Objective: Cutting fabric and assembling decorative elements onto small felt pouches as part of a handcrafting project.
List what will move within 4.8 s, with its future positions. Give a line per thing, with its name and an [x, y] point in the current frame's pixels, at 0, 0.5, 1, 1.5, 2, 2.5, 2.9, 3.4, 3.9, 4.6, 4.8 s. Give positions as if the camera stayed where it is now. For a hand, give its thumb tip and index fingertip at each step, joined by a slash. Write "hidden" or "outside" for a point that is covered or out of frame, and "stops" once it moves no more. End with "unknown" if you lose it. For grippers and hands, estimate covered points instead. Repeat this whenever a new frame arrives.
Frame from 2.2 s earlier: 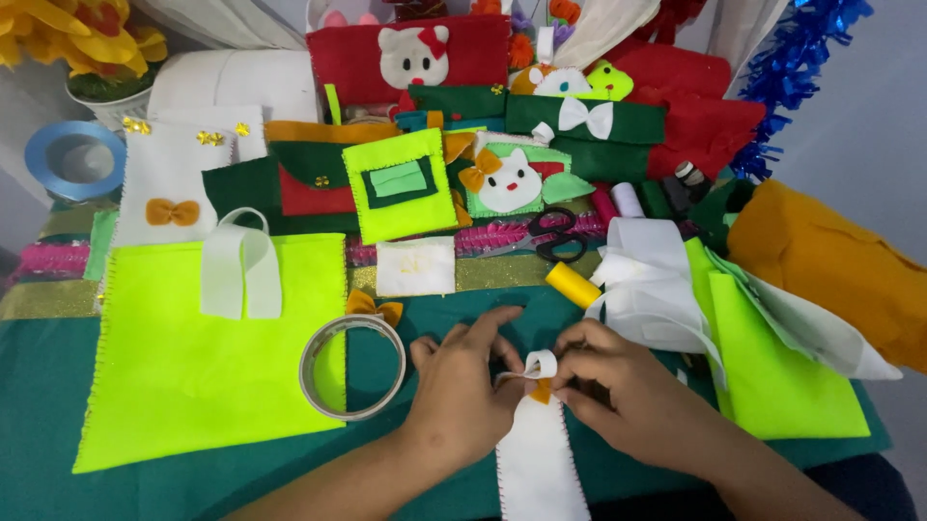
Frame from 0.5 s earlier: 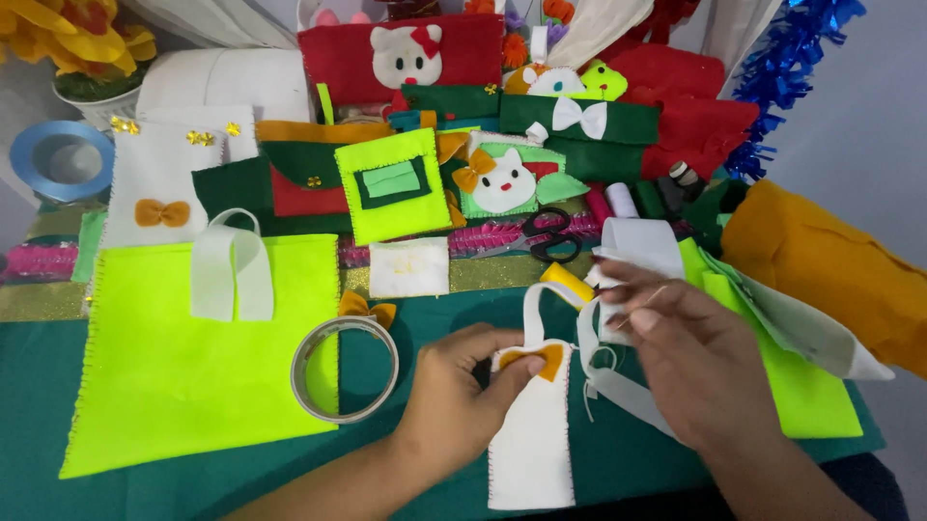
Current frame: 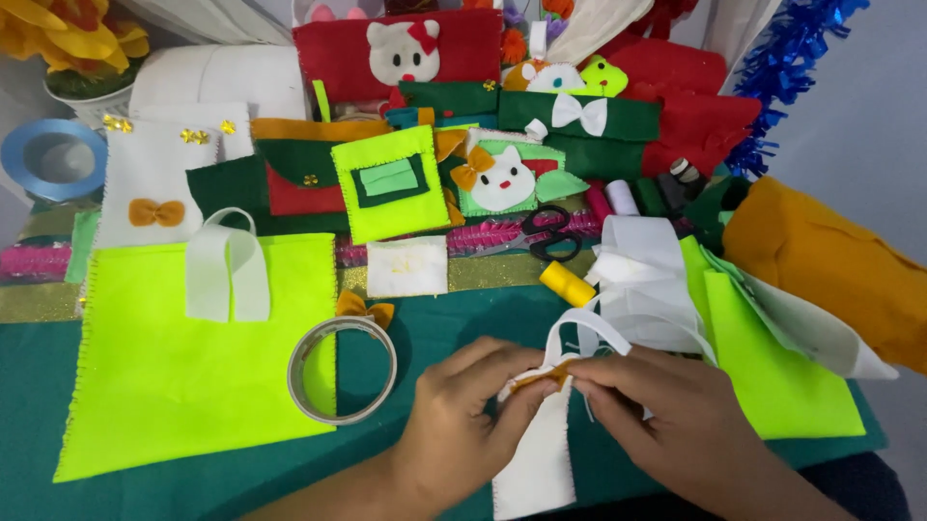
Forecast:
white felt pouch with orange bow and ribbon strap: [539, 443] [543, 450] [549, 458] [550, 462] [546, 474] [547, 475] [547, 475] [551, 487] [551, 493] [541, 481] [542, 482]
left hand: [552, 384]/[549, 359] [558, 394]/[558, 371] [563, 414]/[551, 392] [567, 420]/[559, 410] [568, 420]/[566, 408] [572, 427]/[562, 403] [574, 430]/[563, 403] [580, 438]/[591, 431] [579, 441]/[598, 445] [577, 415]/[538, 313] [569, 419]/[543, 323]
right hand: [585, 388]/[567, 370] [598, 380]/[596, 370] [589, 369]/[583, 374] [586, 376]/[581, 378] [579, 399]/[576, 406] [580, 403]/[575, 407] [580, 409]/[575, 408] [582, 401]/[583, 400] [582, 391]/[586, 400] [572, 398]/[580, 404] [568, 393]/[575, 400]

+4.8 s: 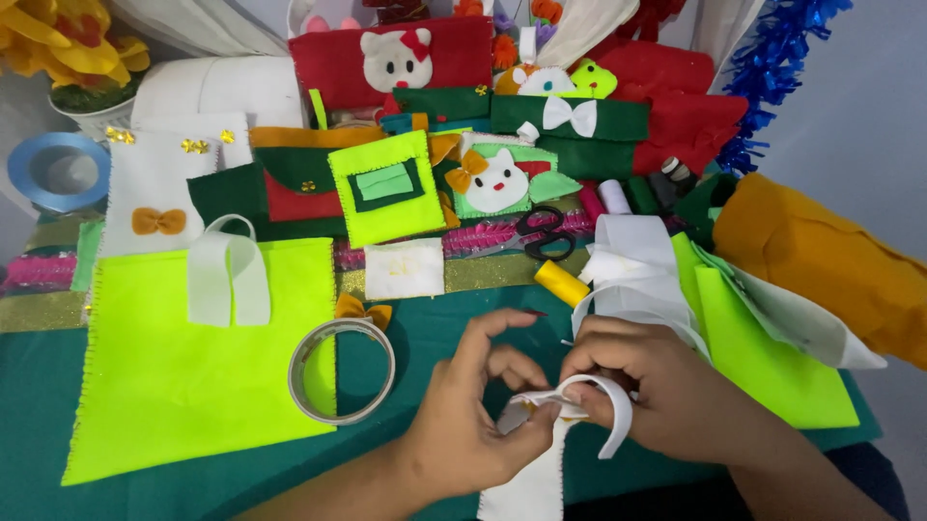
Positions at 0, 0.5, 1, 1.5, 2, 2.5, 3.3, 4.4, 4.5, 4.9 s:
left hand: [560, 412]/[533, 319] [562, 407]/[533, 325] [560, 410]/[529, 324] [565, 425]/[540, 367] [568, 426]/[547, 378] [573, 412]/[550, 413] [556, 414]/[566, 393] [560, 398]/[535, 348] [558, 397]/[535, 344] [553, 391]/[535, 339]
right hand: [559, 388]/[567, 394] [568, 383]/[550, 385] [564, 382]/[554, 385] [565, 381]/[568, 397] [567, 392]/[563, 408] [562, 394]/[568, 412] [562, 388]/[572, 399] [555, 380]/[563, 400] [557, 376]/[565, 398] [567, 365]/[567, 377]

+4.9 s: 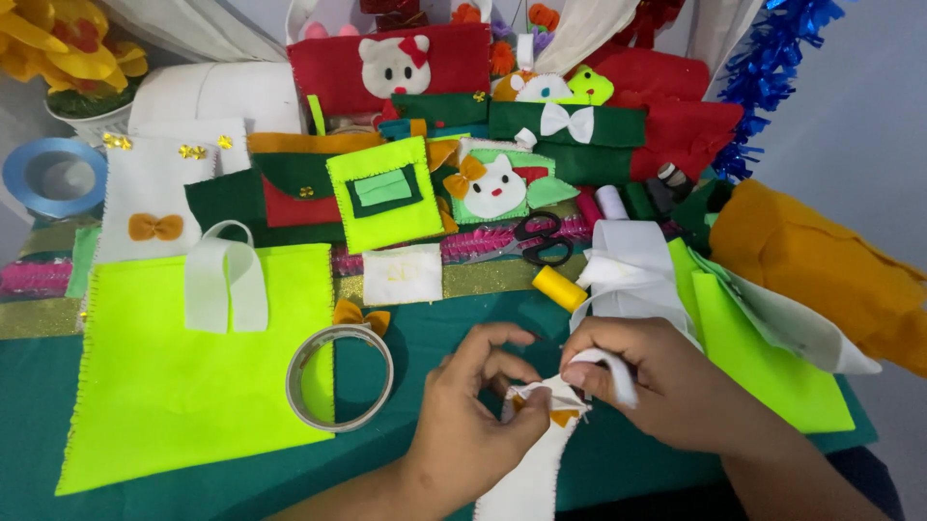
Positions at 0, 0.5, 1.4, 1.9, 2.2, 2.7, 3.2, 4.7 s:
white felt pouch with orange bow and ribbon strap: [533, 462] [532, 465] [542, 463] [546, 466] [544, 460] [533, 455] [528, 443] [541, 439]
left hand: [551, 394]/[533, 342] [556, 401]/[534, 350] [564, 411]/[537, 348] [568, 414]/[534, 346] [562, 407]/[534, 351] [549, 388]/[529, 341] [532, 365]/[508, 325] [535, 378]/[532, 365]
right hand: [564, 368]/[565, 380] [559, 380]/[565, 390] [569, 371]/[565, 391] [563, 381]/[559, 399] [563, 381]/[567, 404] [568, 383]/[556, 337] [610, 345]/[591, 332] [548, 373]/[546, 391]

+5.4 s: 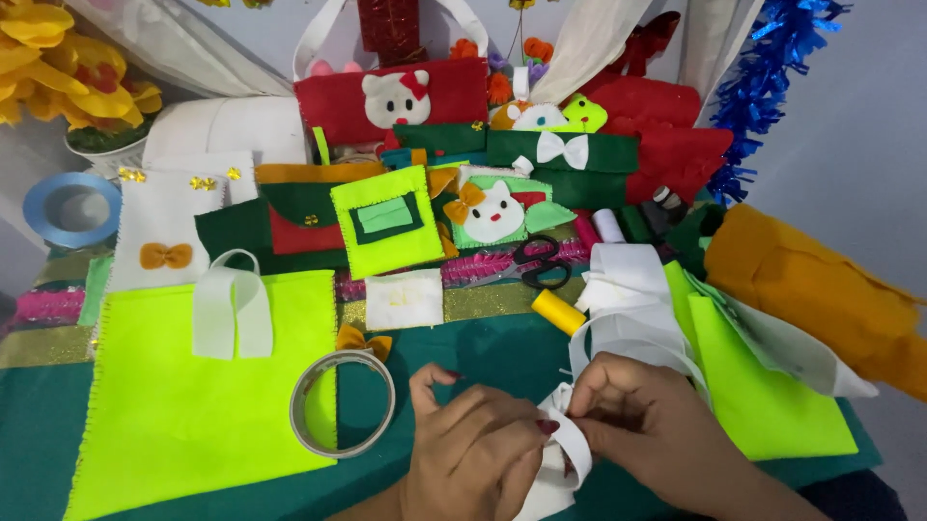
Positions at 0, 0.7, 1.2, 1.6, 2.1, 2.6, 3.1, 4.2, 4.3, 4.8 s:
white felt pouch with orange bow and ribbon strap: [550, 470] [536, 461] [535, 459] [531, 460] [537, 471] [542, 476] [546, 483] [539, 487] [539, 488] [535, 482]
sewing needle with yellow thread: hidden hidden hidden hidden [594, 356] hidden hidden [728, 291] [739, 288] [754, 295]
left hand: [539, 421]/[544, 434] [522, 397]/[506, 379] [526, 397]/[505, 369] [527, 387]/[504, 358] [537, 396]/[517, 351] [542, 404]/[524, 353] [543, 415]/[537, 362] [544, 416]/[539, 351] [544, 415]/[538, 351] [540, 411]/[532, 346]
right hand: [560, 430]/[573, 421] [561, 420]/[538, 410] [557, 412]/[537, 413] [551, 405]/[553, 402] [594, 340]/[569, 346] [559, 401]/[544, 386] [570, 410]/[568, 406] [758, 271]/[776, 266] [769, 273]/[787, 263] [788, 273]/[781, 267]

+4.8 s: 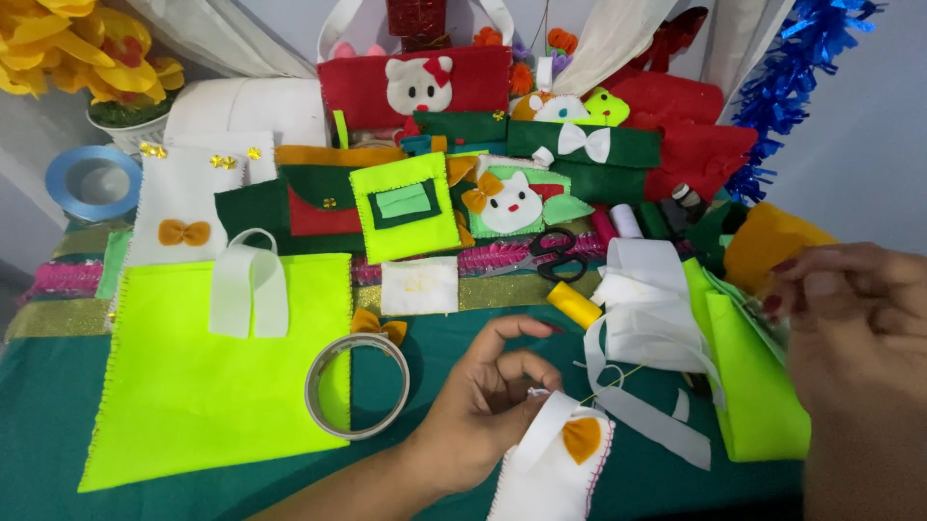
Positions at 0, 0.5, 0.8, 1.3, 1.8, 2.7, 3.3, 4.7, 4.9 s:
white felt pouch with orange bow and ribbon strap: [550, 469] [552, 469] [555, 469] [552, 465] [554, 465] [548, 456] [543, 448] [536, 440] [536, 450]
sewing needle with yellow thread: [776, 292] [584, 363] [573, 373] [566, 377] [565, 378] [567, 385] [568, 390] [590, 473] [566, 402]
left hand: [557, 400]/[550, 335] [557, 400]/[549, 334] [557, 400]/[548, 334] [556, 398]/[548, 333] [557, 397]/[547, 330] [549, 386]/[529, 316] [542, 376]/[519, 312] [544, 373]/[502, 311] [535, 370]/[504, 318]
right hand: [813, 271]/[806, 265] [628, 376]/[594, 367] [607, 393]/[577, 380] [599, 392]/[572, 381] [595, 393]/[570, 382] [586, 370]/[561, 343] [588, 395]/[576, 381] [539, 393]/[525, 381] [580, 417]/[570, 404]

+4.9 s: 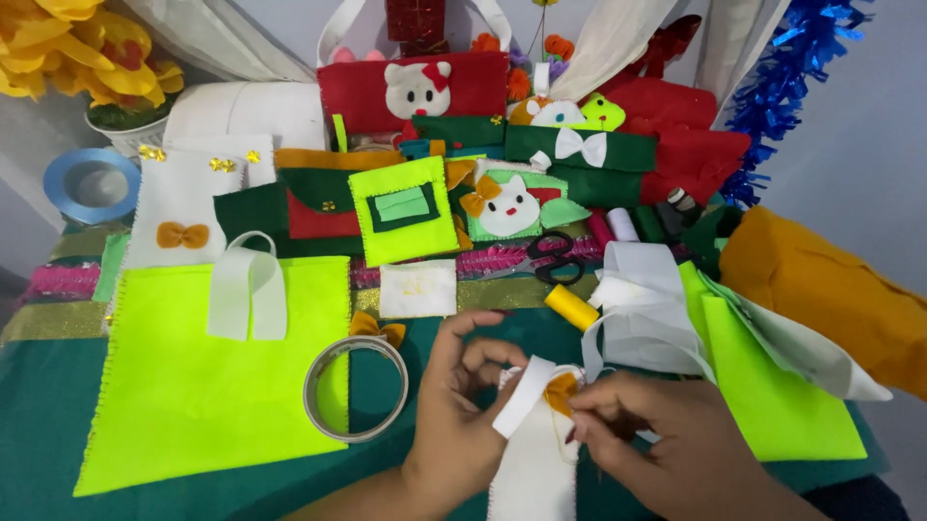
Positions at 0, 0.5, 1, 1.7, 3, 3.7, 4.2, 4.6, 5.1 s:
white felt pouch with orange bow and ribbon strap: [536, 452] [541, 458] [540, 464] [539, 453] [544, 464] [541, 462] [538, 459] [538, 462] [548, 466]
sewing needle with yellow thread: [565, 404] [568, 401] hidden hidden hidden [670, 304] [753, 303] [670, 338] [576, 378]
left hand: [534, 372]/[503, 319] [540, 381]/[508, 330] [544, 395]/[515, 346] [534, 378]/[505, 332] [551, 388]/[528, 323] [548, 384]/[529, 322] [546, 382]/[527, 320] [551, 390]/[525, 323] [559, 399]/[530, 326]
right hand: [579, 418]/[569, 406] [579, 416]/[573, 420] [579, 427]/[570, 422] [563, 409]/[568, 386] [575, 382]/[540, 358] [677, 316]/[670, 308] [815, 275]/[820, 280] [745, 288]/[743, 286] [607, 383]/[581, 376]

